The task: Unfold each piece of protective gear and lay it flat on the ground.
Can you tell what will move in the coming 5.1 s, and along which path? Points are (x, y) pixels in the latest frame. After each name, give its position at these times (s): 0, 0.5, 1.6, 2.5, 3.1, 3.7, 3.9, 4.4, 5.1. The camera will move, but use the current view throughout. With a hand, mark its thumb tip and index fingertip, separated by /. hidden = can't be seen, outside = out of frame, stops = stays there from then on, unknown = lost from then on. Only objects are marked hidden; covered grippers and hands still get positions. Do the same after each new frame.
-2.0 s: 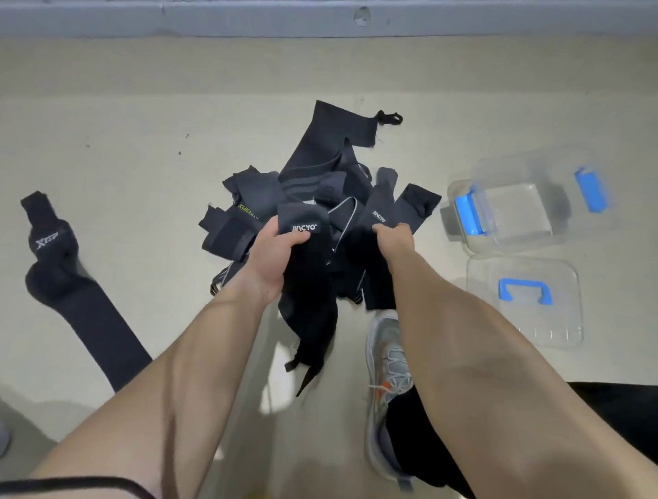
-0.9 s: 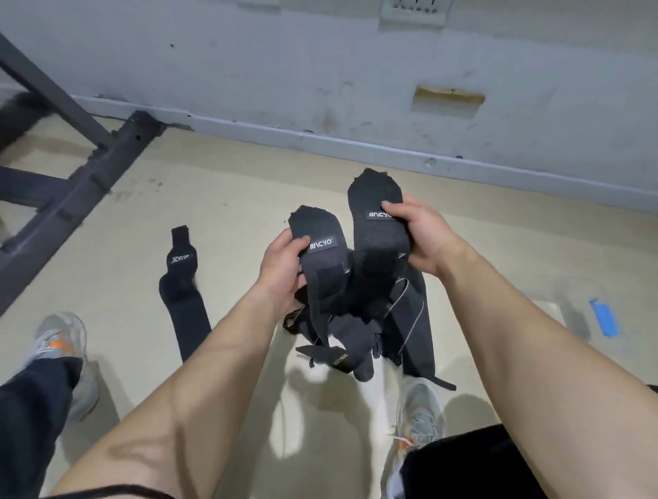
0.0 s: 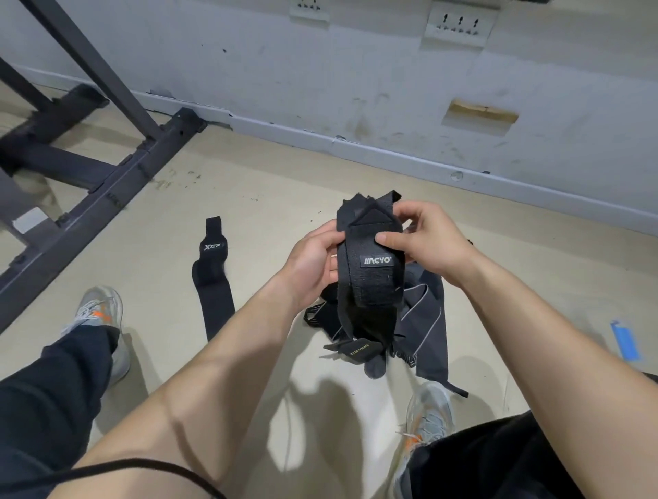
black JINCYO wrist wrap: (352, 286) (369, 292) (372, 298) (372, 301) (355, 276) (303, 296) (284, 299) (266, 311) (258, 284)
black JINCYO wrist wrap: (374, 283) (378, 287) (380, 301) (378, 303) (360, 275) (304, 290) (286, 295) (266, 309) (258, 283)
left hand: (345, 236)/(364, 225) (365, 233)/(377, 226) (390, 235)/(383, 237) (387, 240)/(382, 248) (318, 184)/(331, 190) (258, 202)/(263, 207) (216, 199)/(215, 202) (231, 222)/(225, 217) (211, 267)/(203, 257)
right hand: (375, 239)/(376, 230) (375, 230)/(387, 229) (387, 212)/(385, 211) (392, 212)/(395, 207) (354, 217)/(333, 234) (289, 263)/(283, 271) (283, 311)/(279, 308) (257, 342)/(267, 346) (268, 321)/(272, 313)

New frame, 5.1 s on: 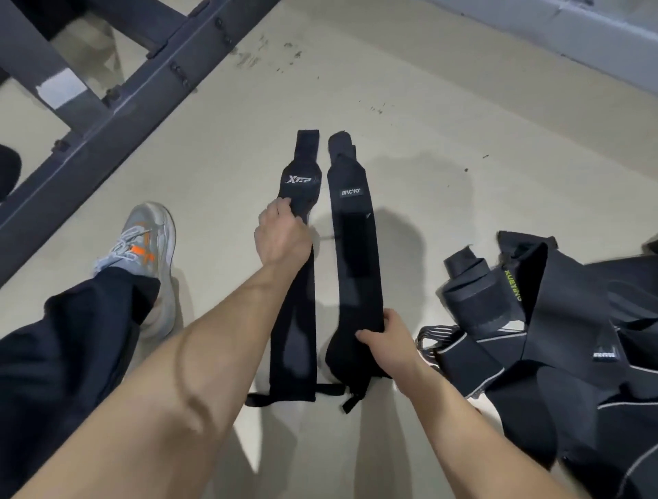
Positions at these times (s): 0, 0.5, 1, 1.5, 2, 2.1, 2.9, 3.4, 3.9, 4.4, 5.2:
black wrist wrap with white edging: (468, 360) (468, 360) (468, 360) (484, 365) (524, 378) (530, 370) (537, 453) outside outside outside outside
left hand: (292, 219)/(284, 198) (317, 237)/(297, 207) (398, 334)/(401, 309) (470, 371)/(446, 334) (544, 403)/(520, 391) (567, 400)/(526, 382) (515, 345)/(486, 374) outside outside outside outside
right hand: (361, 335)/(368, 319) (361, 342)/(365, 315) (434, 404)/(428, 387) (564, 429)/(552, 394) (522, 422)/(532, 373) (535, 420)/(535, 411) outside outside outside outside outside

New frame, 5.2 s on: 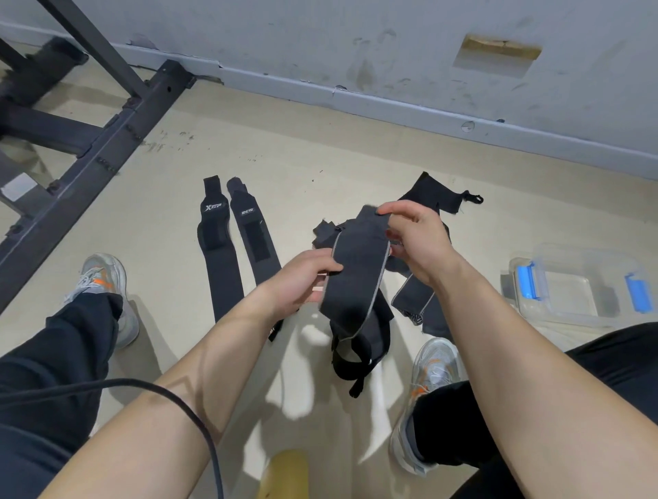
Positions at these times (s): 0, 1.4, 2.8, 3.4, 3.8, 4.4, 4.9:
black wrist wrap with white edging: (416, 300) (415, 286) (395, 262) (401, 255) (405, 257) (411, 251) (421, 253)
left hand: (343, 269)/(351, 268) (371, 265)/(366, 260) (348, 271)/(351, 274) (348, 272)/(353, 274) (350, 264)/(352, 269) (336, 240)/(348, 226) (381, 237)/(385, 242)
right hand: (390, 226)/(375, 215) (431, 250)/(447, 271) (387, 271)/(397, 275) (412, 248)/(418, 242) (413, 233)/(412, 229) (405, 231)/(393, 222) (419, 233)/(408, 225)

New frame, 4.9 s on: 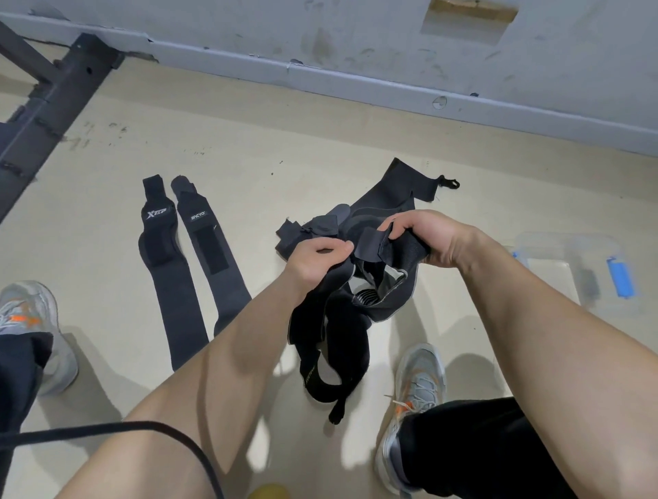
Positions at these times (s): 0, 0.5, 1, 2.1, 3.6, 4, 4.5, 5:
black wrist wrap with white edging: (317, 293) (341, 282) (321, 255) (328, 261) (214, 262) (237, 241) (247, 244) (242, 253)
black wrist wrap with white edging: (396, 265) (434, 253) (429, 228) (348, 278) (183, 249) (222, 215) (213, 216) (206, 232)
left hand: (349, 247)/(353, 253) (360, 240)/(351, 246) (322, 202)/(297, 184) (316, 196)/(340, 190) (171, 179)/(161, 176) (197, 158)/(189, 156) (256, 280)/(243, 256) (227, 297)/(221, 272)
right hand: (392, 240)/(379, 233) (421, 225)/(405, 214) (396, 178)/(391, 185) (350, 208)/(358, 199) (252, 307)/(253, 311) (269, 275)/(264, 269) (279, 286)/(274, 261) (254, 304)/(262, 273)

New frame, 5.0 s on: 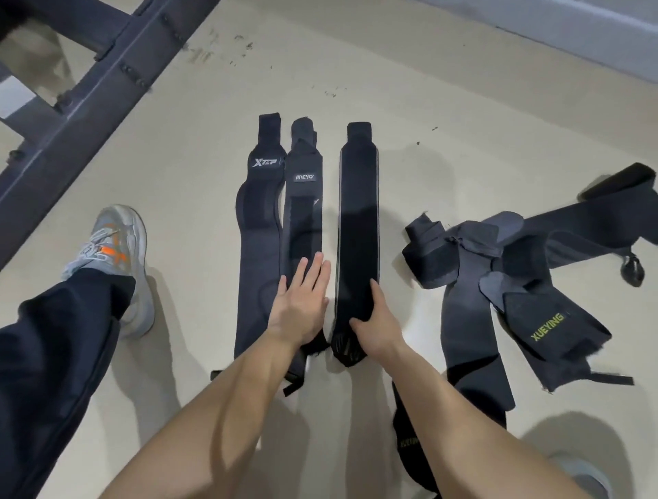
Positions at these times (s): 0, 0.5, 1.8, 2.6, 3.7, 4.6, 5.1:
black XUEYING wrist wrap: (416, 453) (416, 453) (427, 368) (475, 314) (523, 258) (599, 208) (485, 179)
black XUEYING wrist wrap: hidden hidden (450, 439) (496, 416) (543, 386) (593, 365) outside
black XUEYING wrist wrap: (550, 327) (550, 327) (550, 327) (550, 327) (634, 268) (578, 328) (578, 328)
left hand: (323, 293)/(324, 259) (382, 332)/(383, 315) (422, 357)/(420, 358) (496, 320)/(505, 311) (569, 264)/(580, 243) (652, 200)/outside (500, 199)/(487, 181)
right hand: (358, 319)/(374, 278) (449, 359)/(438, 351) (448, 403)/(438, 380) (637, 378)/(627, 356) outside outside outside

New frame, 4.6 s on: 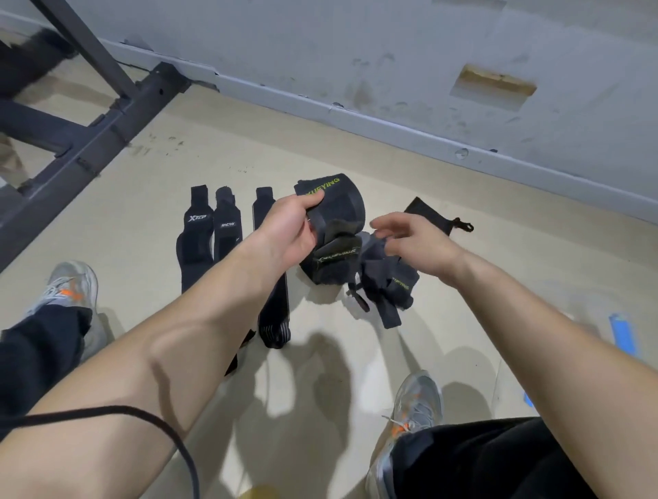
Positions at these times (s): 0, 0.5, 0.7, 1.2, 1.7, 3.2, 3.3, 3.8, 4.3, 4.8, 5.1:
black XUEYING wrist wrap: (334, 206) (306, 204) (307, 203) (293, 196) (296, 210) (359, 256) (353, 258) (286, 265) (290, 257) (297, 253) (295, 257)
black XUEYING wrist wrap: (334, 259) (348, 255) (355, 260) (358, 258) (385, 261) (374, 261) (366, 262) (289, 267) (292, 257) stops
left hand: (325, 196)/(336, 196) (298, 206)/(300, 202) (297, 207)/(298, 204) (279, 194)/(278, 189) (281, 196)/(284, 189) (360, 212)/(363, 210) (352, 208)/(359, 214) (239, 197)/(244, 206) (255, 199)/(260, 194) (280, 260)/(277, 249) (273, 291)/(276, 268)
right hand: (387, 249)/(371, 227) (356, 233)/(365, 237) (359, 229)/(361, 234) (355, 233)/(358, 235) (383, 238)/(374, 235) (370, 202)/(377, 205) (358, 204)/(373, 207) (301, 310)/(292, 298) (316, 314)/(306, 305) (298, 292)/(307, 281) (308, 306)/(306, 298)

